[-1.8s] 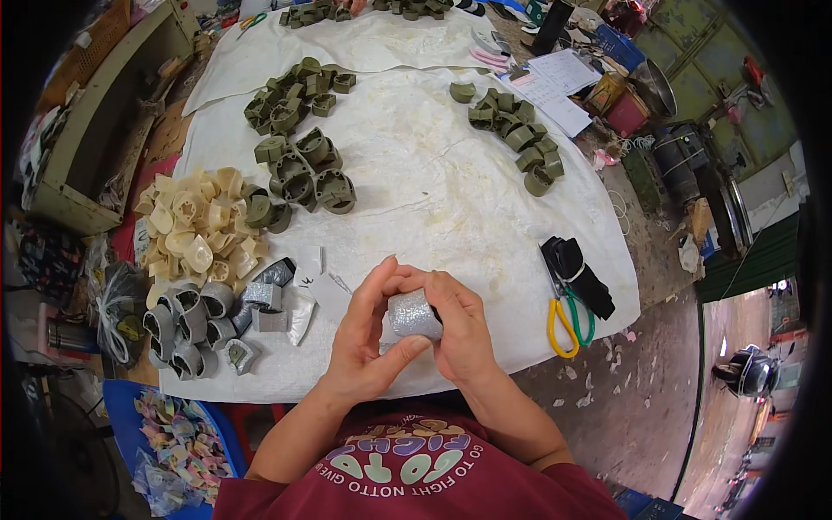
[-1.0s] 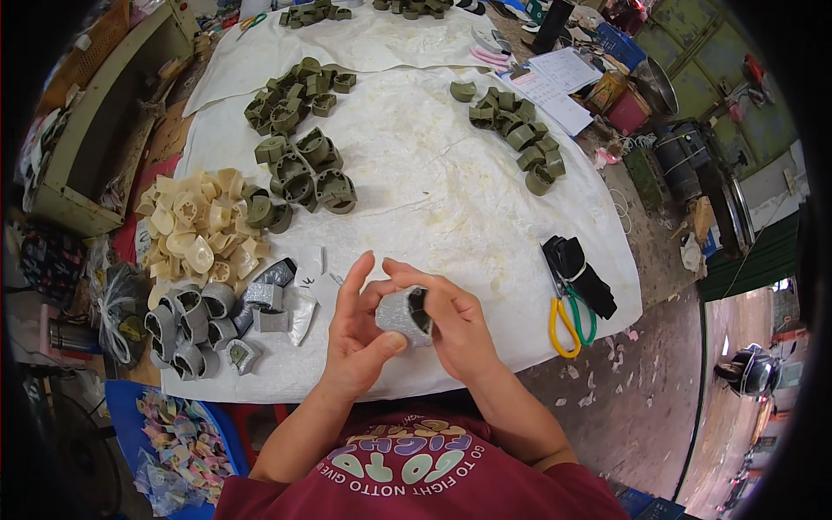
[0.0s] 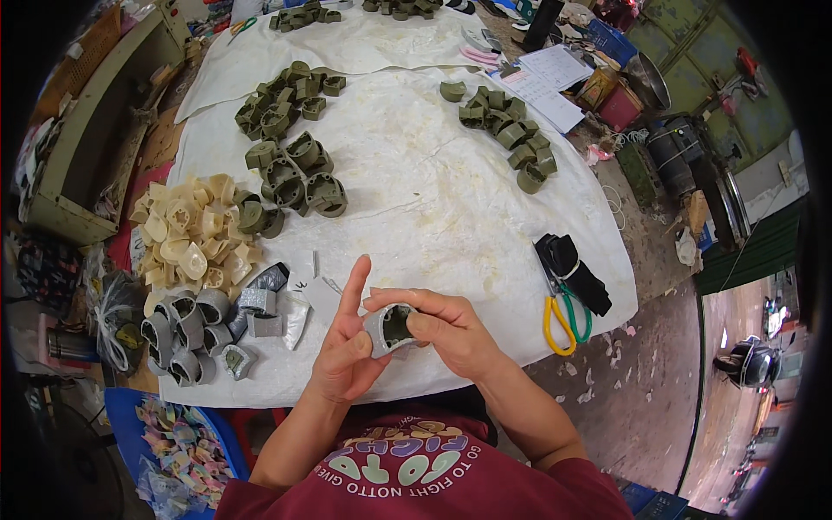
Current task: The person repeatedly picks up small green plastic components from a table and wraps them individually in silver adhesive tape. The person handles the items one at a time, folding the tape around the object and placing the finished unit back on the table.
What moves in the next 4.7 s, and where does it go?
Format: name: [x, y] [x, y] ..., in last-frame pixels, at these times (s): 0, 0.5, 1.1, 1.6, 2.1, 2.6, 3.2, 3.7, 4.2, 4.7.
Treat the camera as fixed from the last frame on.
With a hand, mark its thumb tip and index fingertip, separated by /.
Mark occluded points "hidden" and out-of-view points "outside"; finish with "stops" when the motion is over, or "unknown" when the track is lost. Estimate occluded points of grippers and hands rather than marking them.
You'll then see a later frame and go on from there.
silver-wrapped green plastic heel: [391, 328] [392, 313] [391, 308] [401, 331] [381, 312] [368, 297] [256, 315] hidden hidden hidden
silver glitter tape strip: hidden hidden hidden hidden hidden hidden hidden [337, 313] [341, 304] [354, 303]
left hand: [370, 343]/[366, 262] [381, 316]/[377, 267] [412, 340]/[372, 264] [375, 327]/[383, 265] [364, 318]/[351, 255] [345, 289]/[337, 240] [267, 315]/[240, 281] [133, 329]/[135, 329] [201, 332]/[177, 311] [364, 320]/[361, 318]
right hand: [410, 322]/[378, 307] [396, 327]/[391, 293] [410, 295]/[399, 269] [384, 366]/[364, 305] [386, 323]/[366, 285] [386, 282]/[361, 271] [369, 290]/[356, 265] [382, 324]/[383, 317] [367, 318]/[371, 313] [373, 312]/[371, 317]

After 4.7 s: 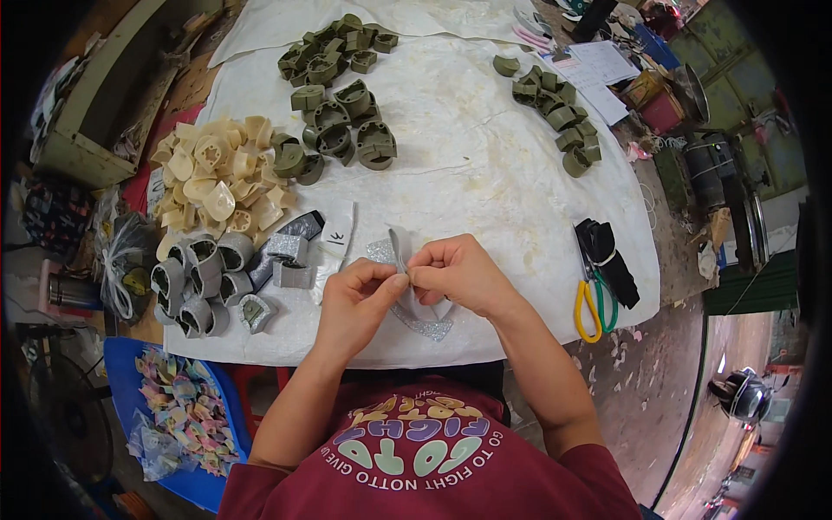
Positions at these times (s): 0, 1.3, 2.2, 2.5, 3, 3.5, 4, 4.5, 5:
green plastic heel block: [524, 91] [524, 91] [503, 68] [518, 135] [496, 234] [462, 228] [451, 235] [437, 228] [446, 232]
silver glitter tape strip: [394, 260] [502, 298] [584, 293] [561, 264] [544, 272] [508, 287] [508, 282] [497, 269] [472, 256]
left hand: [402, 279]/[398, 278] [484, 314]/[489, 308] [501, 58]/[495, 54] [508, 118]/[513, 108] [476, 256]/[481, 226] [456, 247]/[457, 200] [441, 242]/[448, 212] [432, 227]/[432, 195] [412, 216]/[435, 200]
right hand: [413, 272]/[409, 278] [556, 315]/[572, 274] [575, 300]/[576, 291] [559, 272]/[565, 257] [546, 269]/[539, 254] [510, 287]/[509, 273] [511, 278]/[509, 267] [507, 268]/[498, 244] [485, 258]/[489, 189]

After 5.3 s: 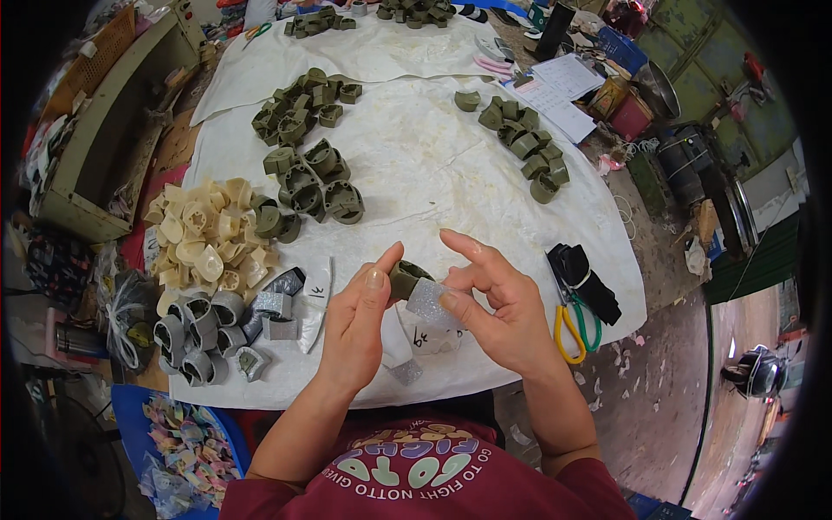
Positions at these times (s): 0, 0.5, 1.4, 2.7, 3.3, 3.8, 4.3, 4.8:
green plastic heel block: [407, 279] [410, 279] [463, 311] [446, 324] [439, 316] [421, 323] [432, 314] [442, 298]
silver glitter tape strip: [433, 302] [434, 290] [461, 271] [466, 318] [450, 321] [449, 326] [440, 315] [434, 300]
left hand: [375, 272]/[396, 249] [418, 294]/[399, 243] [449, 345]/[442, 286] [451, 364]/[442, 314] [446, 348]/[433, 293] [435, 353]/[432, 299] [421, 340]/[440, 291] [423, 331]/[425, 288]
right hand: [446, 302]/[447, 239] [449, 296]/[451, 235] [473, 293]/[455, 280] [466, 304]/[459, 283] [448, 331]/[454, 321] [449, 333]/[453, 323] [436, 336]/[448, 326] [436, 333]/[452, 313]

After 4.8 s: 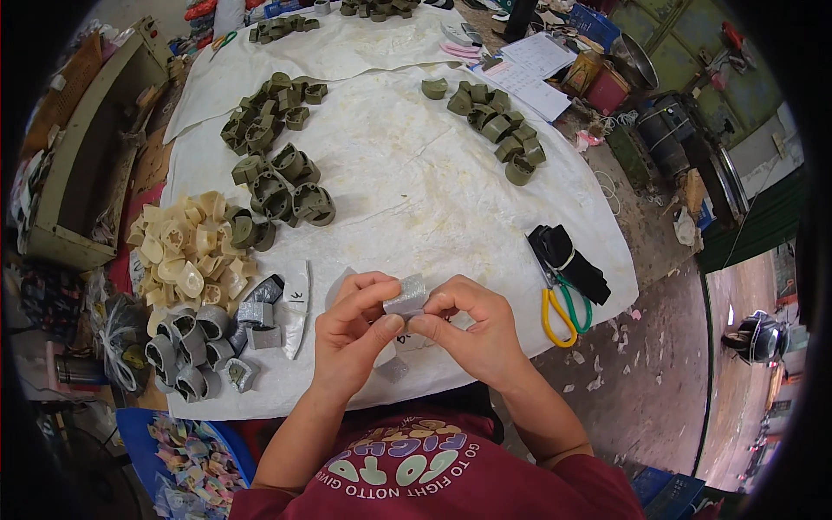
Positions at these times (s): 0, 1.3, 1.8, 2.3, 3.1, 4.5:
green plastic heel block: [406, 298] [400, 297] [399, 302] [401, 312] [388, 294] [377, 303]
silver glitter tape strip: [408, 296] [390, 314] [392, 304] [397, 312] [371, 298] [393, 301]
left hand: [400, 329]/[397, 286] [406, 315]/[389, 265] [405, 328]/[389, 259] [407, 334]/[366, 257] [383, 320]/[347, 252] [389, 311]/[372, 275]
right hand: [414, 330]/[429, 309] [411, 287]/[393, 266] [422, 276]/[389, 267] [417, 274]/[388, 278] [407, 297]/[384, 257] [393, 300]/[388, 275]

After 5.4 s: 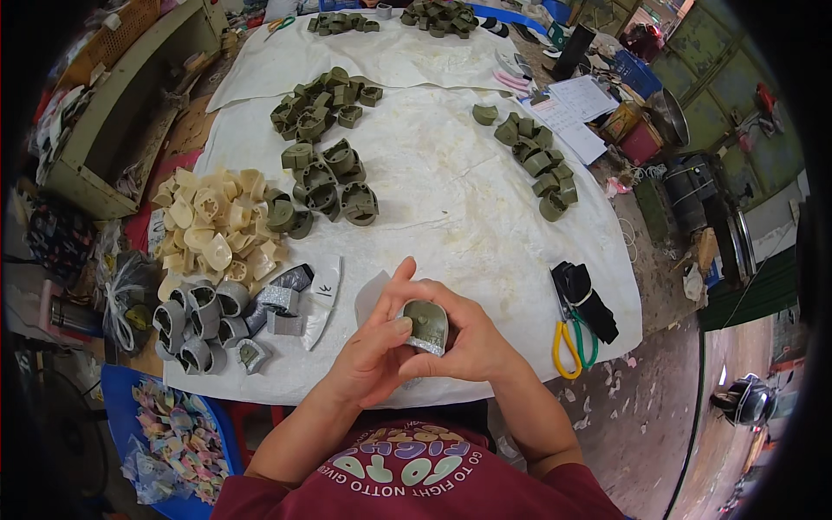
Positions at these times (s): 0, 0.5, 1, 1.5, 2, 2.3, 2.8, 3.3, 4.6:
green plastic heel block: [424, 326] [418, 317] [405, 313] [356, 307] hidden hidden hidden hidden hidden
silver glitter tape strip: [424, 344] [421, 326] [413, 321] [356, 307] hidden hidden hidden hidden hidden
silver glitter tape strip: hidden hidden hidden hidden [366, 310] [366, 310] [264, 285] [399, 295] [574, 293]
grey-backed silver tape strip: hidden hidden hidden hidden hidden hidden hidden [392, 313] [369, 300]
left hand: [409, 321]/[407, 264] [398, 314]/[387, 259] [391, 294]/[397, 253] [364, 292]/[363, 258] [179, 268]/[164, 243] [304, 299]/[299, 290] [264, 273]/[274, 278] [393, 325]/[395, 293] [339, 299]/[345, 267]
right hand: [399, 365]/[396, 289] [408, 341]/[401, 281] [422, 296]/[401, 279] [380, 318]/[375, 268] [417, 304]/[420, 296] [370, 336]/[386, 322] [393, 348]/[398, 333] [400, 304]/[399, 304] [583, 309]/[570, 282]

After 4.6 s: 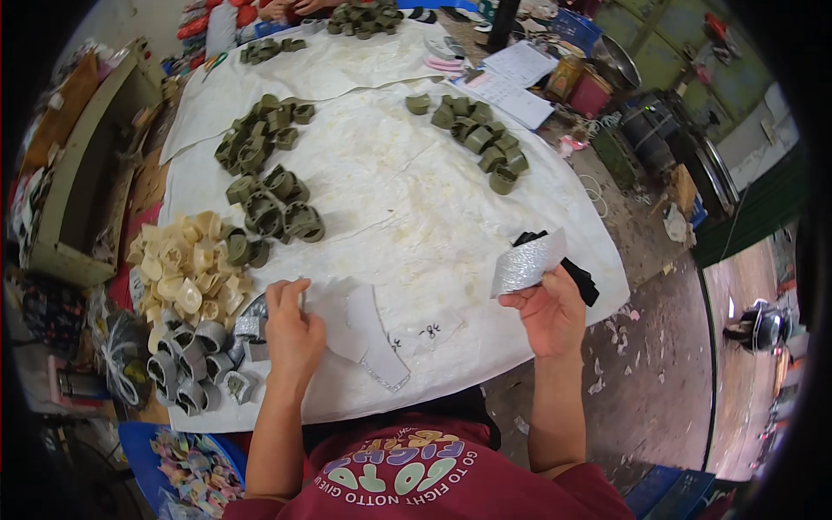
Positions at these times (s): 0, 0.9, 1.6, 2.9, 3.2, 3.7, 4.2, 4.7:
green plastic heel block: [417, 103] [417, 103] [379, 64] [357, 290] [359, 304] [361, 309] [359, 310] [392, 313]
silver glitter tape strip: [528, 264] [545, 261] [554, 253] [451, 309] [381, 336] [382, 328] [384, 320] [429, 286]
grey-backed silver tape strip: [335, 312] hidden hidden [303, 294] stops
left hand: [306, 317]/[304, 286] [434, 165]/[425, 151] [373, 63]/[374, 74] [352, 300]/[349, 266] [351, 307]/[352, 266] [339, 308]/[353, 266] [368, 318]/[349, 261] [406, 333]/[329, 257]
right hand: [545, 278]/[525, 253] [537, 273]/[527, 275] [554, 267]/[544, 269] [460, 307]/[451, 287] [407, 325]/[387, 272] [403, 322]/[389, 257] [403, 319]/[388, 254] [431, 318]/[412, 302]

